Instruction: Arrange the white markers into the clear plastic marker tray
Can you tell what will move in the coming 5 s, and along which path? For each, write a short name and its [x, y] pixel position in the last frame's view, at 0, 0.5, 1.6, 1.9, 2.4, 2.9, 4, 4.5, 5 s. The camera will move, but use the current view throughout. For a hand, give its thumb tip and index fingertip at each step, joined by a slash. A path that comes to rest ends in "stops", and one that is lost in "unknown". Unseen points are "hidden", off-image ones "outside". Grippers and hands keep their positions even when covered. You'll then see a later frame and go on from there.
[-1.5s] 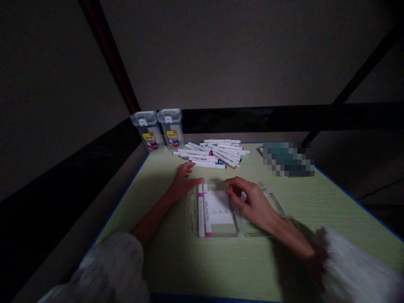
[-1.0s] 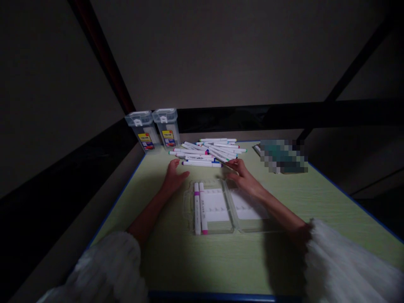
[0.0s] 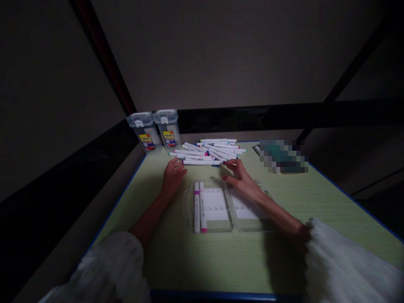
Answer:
white marker with purple ends: [203, 162] [206, 165] [223, 173] [227, 172] [229, 170] [215, 195] [209, 201] [206, 204] [209, 207]
left hand: [187, 169]/[180, 159] [190, 170]/[186, 165] [202, 179]/[199, 179] [203, 178]/[203, 180] [212, 187]/[209, 189] [201, 178]/[199, 175] [200, 180]/[203, 171] [200, 181]/[204, 175] [203, 183]/[207, 178]
right hand: [222, 176]/[227, 165] [226, 173]/[233, 164] [232, 169]/[239, 152] [229, 172]/[236, 155] [220, 176]/[222, 170] [210, 200]/[209, 184] [207, 220]/[200, 202] [206, 240]/[198, 200] [207, 241]/[205, 222]

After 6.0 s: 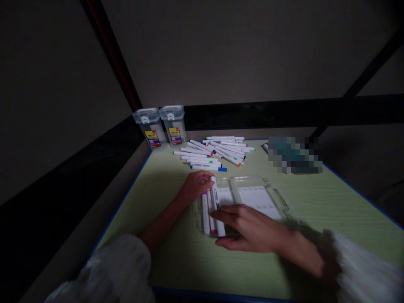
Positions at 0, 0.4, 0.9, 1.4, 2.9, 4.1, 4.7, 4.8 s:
white marker with purple ends: [217, 206] [217, 208] [219, 208] [239, 179] [275, 150] [278, 161] stops
left hand: [213, 183]/[215, 178] [212, 183]/[214, 177] [211, 178]/[215, 177] [209, 180]/[209, 174] [204, 175]/[205, 178] [201, 174]/[201, 177] [197, 172]/[197, 174] [194, 170]/[194, 170]
right hand: [219, 245]/[210, 218] [218, 249]/[212, 221] [221, 243]/[213, 219] [267, 181]/[242, 178] [277, 164]/[282, 167] [277, 171]/[283, 174] [278, 166]/[283, 170] [275, 163]/[278, 165]

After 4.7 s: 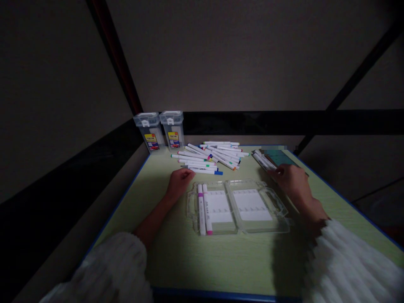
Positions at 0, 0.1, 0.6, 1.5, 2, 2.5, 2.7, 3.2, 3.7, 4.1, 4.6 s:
white marker with blue cap: [205, 172] [205, 172] [206, 171] [208, 168] [217, 167] [217, 176] [221, 166] [221, 166] [220, 176] [219, 192] [210, 198]
left hand: [194, 174]/[194, 176] [191, 172]/[192, 172] [186, 175]/[184, 169] [191, 174]/[190, 166] [203, 180]/[200, 177] [209, 182]/[208, 180] [206, 177]/[206, 177] [213, 184]/[214, 183] [221, 199]/[219, 197] [211, 179]/[208, 171] [206, 176]/[200, 175]
right hand: [269, 171]/[275, 174] [267, 167]/[269, 169] [226, 180]/[226, 175] [226, 182]/[226, 170] [234, 175]/[236, 159] [228, 180]/[224, 173] [224, 185]/[219, 174] [222, 189]/[215, 172] [220, 190]/[215, 185] [221, 203]/[213, 201] [215, 224]/[206, 211]

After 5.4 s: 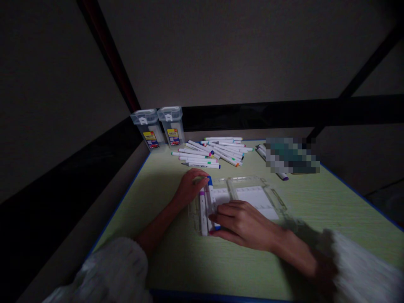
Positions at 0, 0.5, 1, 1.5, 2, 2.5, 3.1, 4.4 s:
left hand: [207, 179]/[209, 178] [208, 183]/[210, 183] [209, 186]/[209, 186] [208, 188]/[208, 186] [209, 187]/[208, 186] [209, 188]/[208, 186] [202, 184]/[206, 185] [202, 183]/[203, 185]
right hand: [213, 236]/[212, 226] [214, 237]/[212, 227] [216, 238]/[212, 231] [221, 243]/[213, 222] [225, 244]/[213, 219] stops

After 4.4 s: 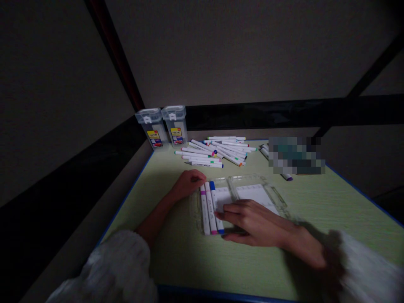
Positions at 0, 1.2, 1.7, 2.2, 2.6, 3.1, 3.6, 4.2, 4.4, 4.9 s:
uncapped white marker with dark blue end: [206, 165] [207, 167] [204, 172] [199, 171] [199, 170] [214, 184] [216, 193] [217, 198] stops
left hand: [204, 182]/[206, 184] [194, 173]/[201, 164] [194, 173]/[198, 172] [190, 171]/[194, 172] [189, 169]/[195, 166] [204, 176]/[209, 175] [212, 184]/[217, 186] [211, 189]/[222, 182] [211, 189]/[223, 188] [208, 183]/[218, 181]
right hand: [226, 240]/[217, 220] [224, 235]/[215, 219] [222, 234]/[215, 218] [223, 235]/[213, 217] [221, 239]/[210, 218] [229, 206]/[216, 194] [224, 219]/[214, 209] [221, 228]/[216, 217] [222, 230]/[217, 220] [224, 233]/[215, 216]

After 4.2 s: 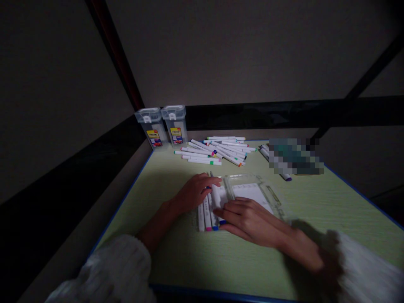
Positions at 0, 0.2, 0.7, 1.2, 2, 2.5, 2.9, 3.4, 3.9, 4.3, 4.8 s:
uncapped white marker with dark blue end: [217, 199] [217, 199] [217, 201] [218, 202] [218, 202] [218, 202] [218, 202] [217, 199] [218, 197] [232, 176] [266, 161]
left hand: [210, 189]/[221, 182] [211, 189]/[222, 188] [207, 183]/[218, 181] [206, 185]/[218, 185] [206, 185]/[218, 185] [206, 184]/[219, 185] [207, 185]/[219, 186] [206, 185]/[212, 173] [201, 179]/[202, 180] stops
right hand: [220, 228]/[216, 217] [221, 230]/[216, 220] [223, 233]/[214, 216] [226, 223]/[217, 207] [225, 222]/[217, 209] [221, 238]/[213, 213] [220, 237]/[212, 215] [220, 236]/[212, 215] [221, 228]/[214, 211] [234, 201]/[227, 188] [264, 175]/[260, 167]

